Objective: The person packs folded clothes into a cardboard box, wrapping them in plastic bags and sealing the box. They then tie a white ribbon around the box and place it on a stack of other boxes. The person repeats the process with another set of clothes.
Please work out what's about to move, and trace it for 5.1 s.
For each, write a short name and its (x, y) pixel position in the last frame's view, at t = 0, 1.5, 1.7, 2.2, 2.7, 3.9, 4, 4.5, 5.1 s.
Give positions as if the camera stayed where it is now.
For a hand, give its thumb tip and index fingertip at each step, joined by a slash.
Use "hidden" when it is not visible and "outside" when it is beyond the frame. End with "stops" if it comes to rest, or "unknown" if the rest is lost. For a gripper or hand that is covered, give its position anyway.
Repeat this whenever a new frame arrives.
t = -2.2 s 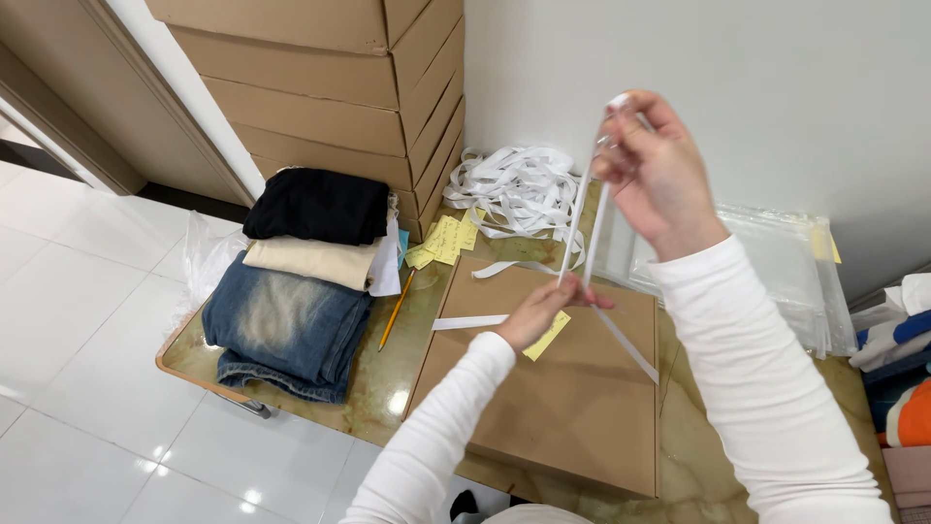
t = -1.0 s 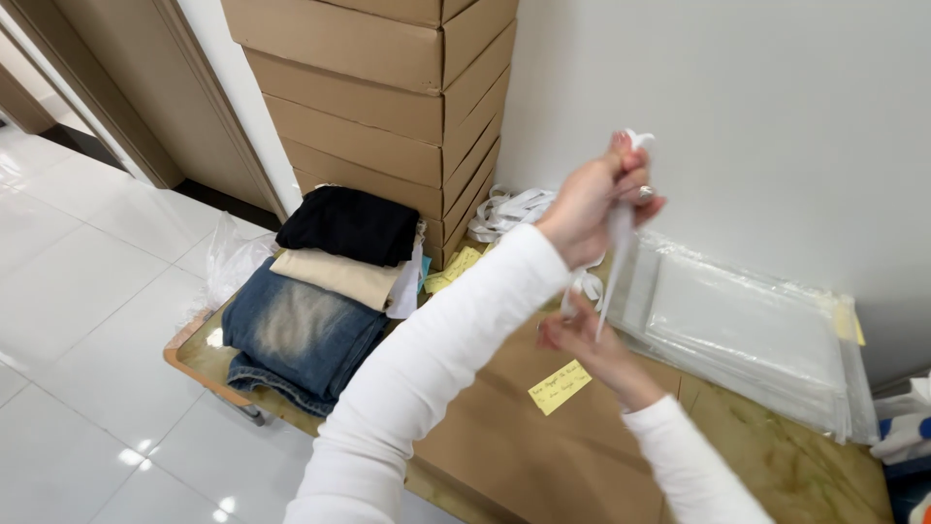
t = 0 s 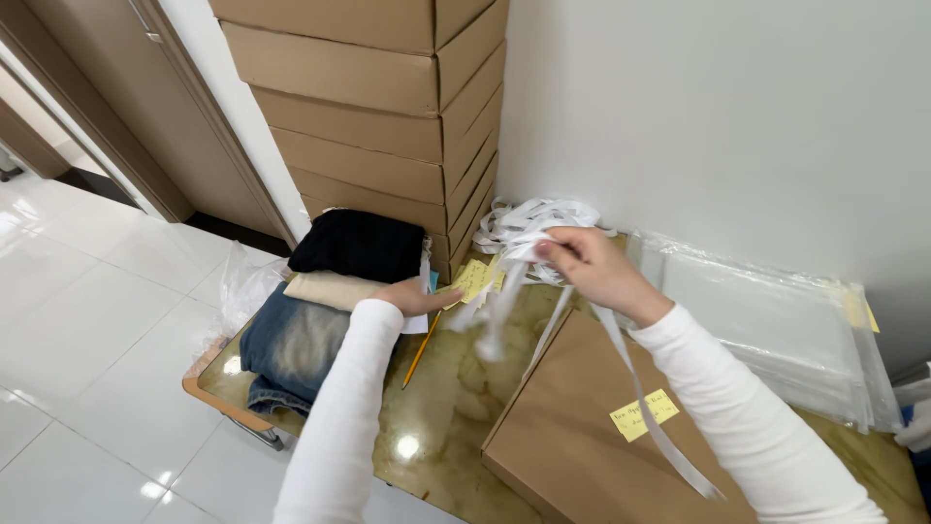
white ribbon: (521, 269) (601, 281) (588, 231) (567, 183) (552, 233) hidden hidden hidden hidden
brown cardboard box: (618, 429) (618, 429) (618, 429) (618, 429) (618, 429) (605, 463) (593, 455) (559, 427) (570, 445)
yellow paper note: (643, 415) (643, 415) (643, 415) (643, 415) (643, 415) (590, 410) (559, 404) (470, 278) (468, 282)
left hand: (455, 296)/(425, 280) (569, 222)/(578, 240) (529, 240)/(543, 258) (517, 316)/(524, 316) (512, 334)/(517, 332) (475, 403)/(476, 391) (461, 400)/(462, 385) (449, 401)/(446, 385) (446, 404)/(445, 394)
right hand: (539, 245)/(529, 255) (609, 311)/(601, 321) (627, 224)/(609, 230) (592, 158)/(585, 165) (618, 254)/(626, 245) (593, 406)/(619, 401) (574, 380)/(592, 378) (490, 271)/(493, 266) (605, 351)/(605, 334)

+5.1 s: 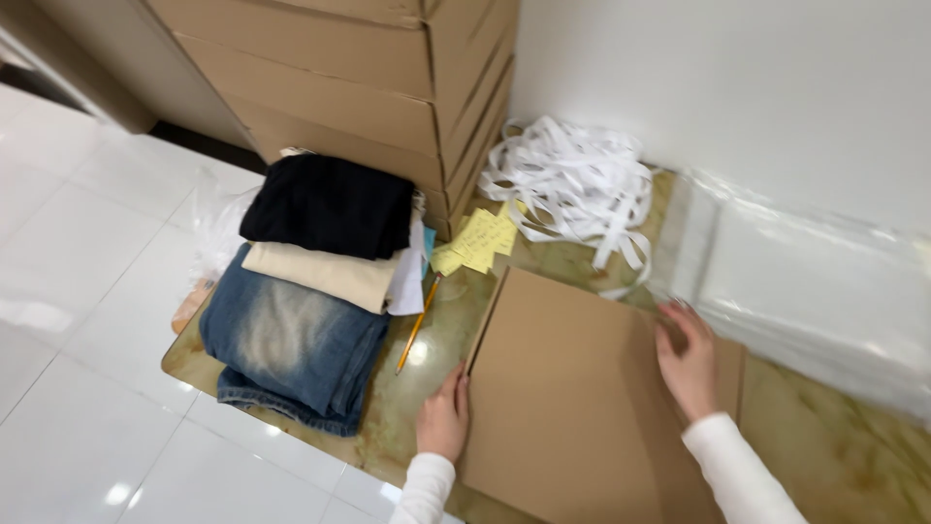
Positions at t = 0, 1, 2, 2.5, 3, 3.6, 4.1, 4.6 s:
brown cardboard box: (596, 408) (596, 394) (591, 401) (597, 315) (599, 311) (589, 313) stops
clear plastic zip bag: hidden hidden (567, 400) (567, 400) (567, 400) (545, 394) (565, 395) outside
folded white pants: hidden hidden (561, 399) (561, 399) (561, 399) (542, 395) (561, 398) outside
left hand: (464, 380)/(463, 365) (453, 433)/(445, 399) (439, 326)/(452, 291) (504, 154)/(511, 108) (498, 245)/(498, 203) (479, 397)/(447, 401) (479, 382)/(467, 402) (729, 493)/(723, 463)
right hand: (656, 326)/(659, 305) (755, 497)/(712, 483) (713, 437)/(716, 434) (697, 404)/(703, 399) (698, 389)/(705, 381) (610, 368)/(658, 362) (636, 385)/(642, 378) outside

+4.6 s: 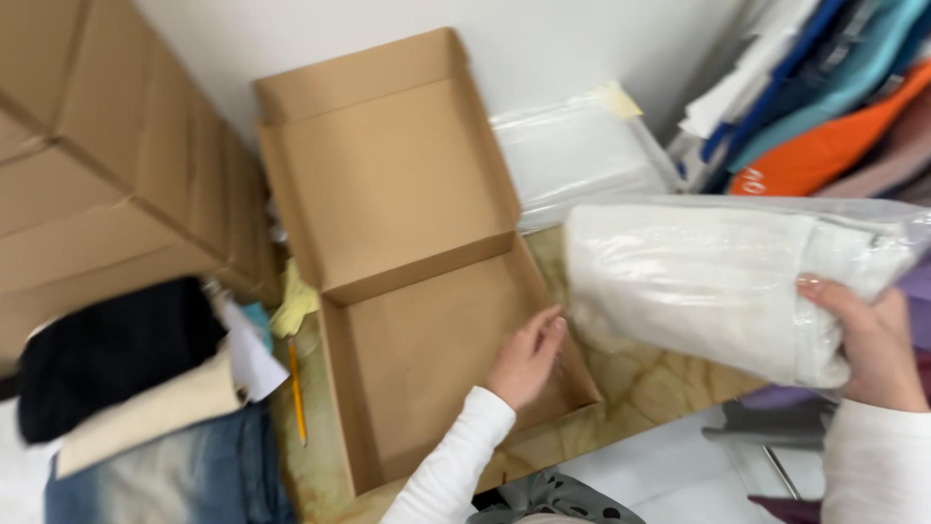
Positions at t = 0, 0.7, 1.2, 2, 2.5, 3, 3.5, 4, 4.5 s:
clear plastic zip bag: (727, 288) (706, 259) (660, 268) (641, 245) (682, 312) (671, 317) (662, 306) (659, 304) (664, 312)
folded white pants: (713, 291) (706, 258) (657, 267) (628, 237) (638, 238) stops
left hand: (560, 326)/(555, 310) (579, 261)/(625, 278) (579, 277)/(564, 285) (580, 292)/(575, 280) (623, 426)/(610, 399) (614, 435)/(590, 415) (611, 424)/(608, 418) (612, 412)/(605, 412) (619, 429)/(614, 426)
right hand: (805, 286)/(807, 256) (795, 293)/(773, 246) (777, 281)/(776, 271) (707, 247)/(699, 230) (846, 361)/(790, 349) (663, 423)/(647, 418) (645, 425)/(630, 419) (633, 416)/(620, 415) (742, 383)/(725, 387)

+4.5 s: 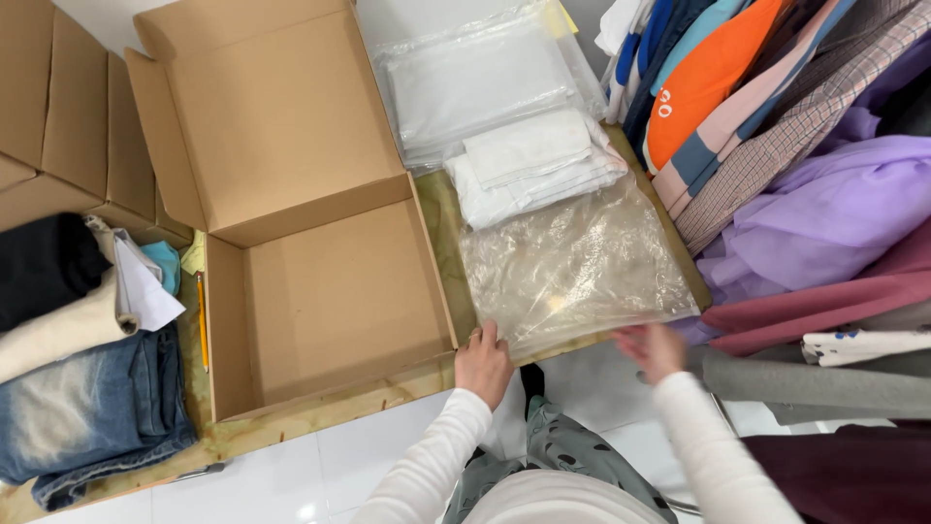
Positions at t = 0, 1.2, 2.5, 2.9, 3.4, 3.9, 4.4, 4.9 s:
clear plastic zip bag: (564, 240) (571, 204) (578, 215) (550, 226) (543, 228) (536, 219) (544, 193) (512, 193)
folded white pants: (535, 167) (532, 154) (550, 224) (584, 320) (588, 350) (631, 401) (654, 349) (603, 257)
left hand: (502, 356)/(498, 353) (511, 189)/(500, 197) (511, 121)/(516, 124) (504, 98)/(497, 107) (509, 86)/(494, 96) (486, 73)/(472, 80) (564, 322)/(570, 267) (532, 309)/(523, 249)
right hand: (645, 311)/(630, 317) (545, 163)/(543, 173) (577, 222)/(582, 234) (624, 316)/(619, 322) (631, 346)/(642, 342) (648, 401)/(665, 394) (701, 340)/(692, 342) (637, 236)/(632, 227)

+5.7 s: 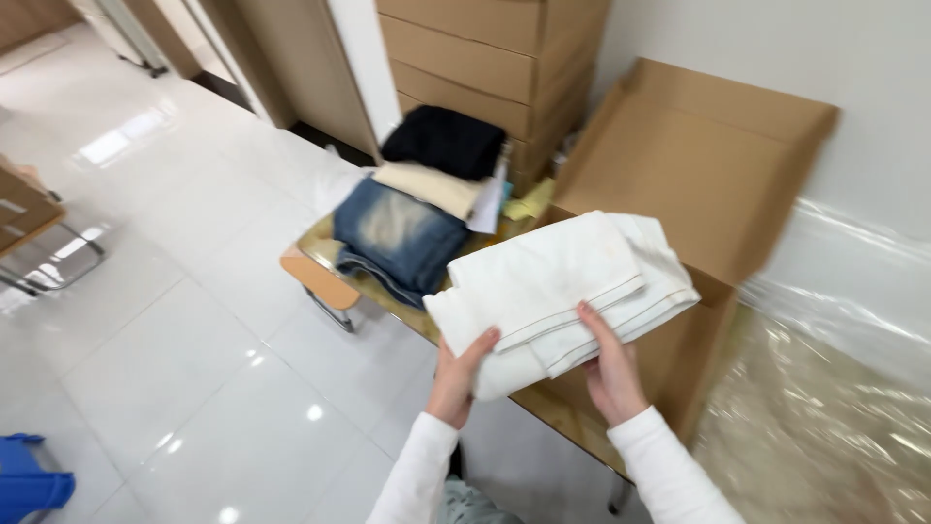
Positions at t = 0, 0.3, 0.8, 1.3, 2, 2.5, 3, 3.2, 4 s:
clear plastic zip bag: (815, 437) (815, 437) (815, 437) (815, 437) (815, 437) (910, 469) outside outside outside
folded white pants: (560, 298) (446, 263) (414, 237) (387, 248) stops
left hand: (496, 330)/(471, 313) (372, 266)/(357, 246) (388, 226)/(358, 198) (469, 253)/(475, 224) (776, 443)/(795, 429) (747, 324)/(699, 314) (780, 299)/(770, 312) (818, 275)/(813, 289) outside/(922, 363)
right hand: (587, 308)/(588, 297) (491, 259)/(467, 269) (410, 244)/(403, 263) (538, 307)/(525, 307) outside (906, 486)/outside (913, 497)/outside (914, 498)/outside (912, 504)/outside

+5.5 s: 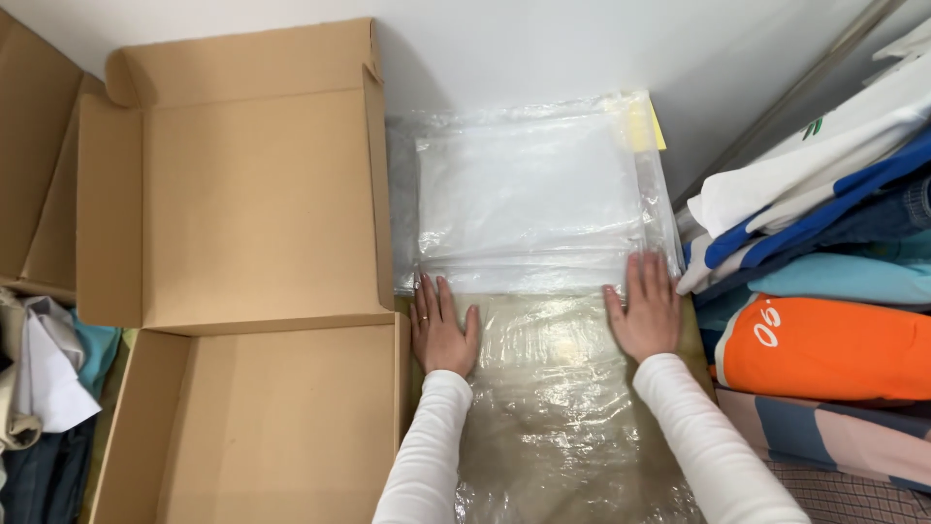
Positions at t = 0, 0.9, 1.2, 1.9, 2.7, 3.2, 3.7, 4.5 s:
clear plastic zip bag: (553, 400) (572, 432) (569, 466) (572, 493) (621, 478) (598, 452) (596, 453) (590, 447)
left hand: (475, 307)/(439, 275) (515, 378)/(483, 339) outside/(517, 474) outside (489, 410)/(491, 404) (471, 392)/(471, 405) (472, 472)/(440, 437) (470, 487)/(446, 456)
right hand: (604, 284)/(637, 247) (614, 346)/(639, 307) (588, 515)/(590, 470) outside (705, 410)/(693, 402) (674, 394)/(677, 402) (682, 383)/(694, 388) (708, 457)/(720, 440)

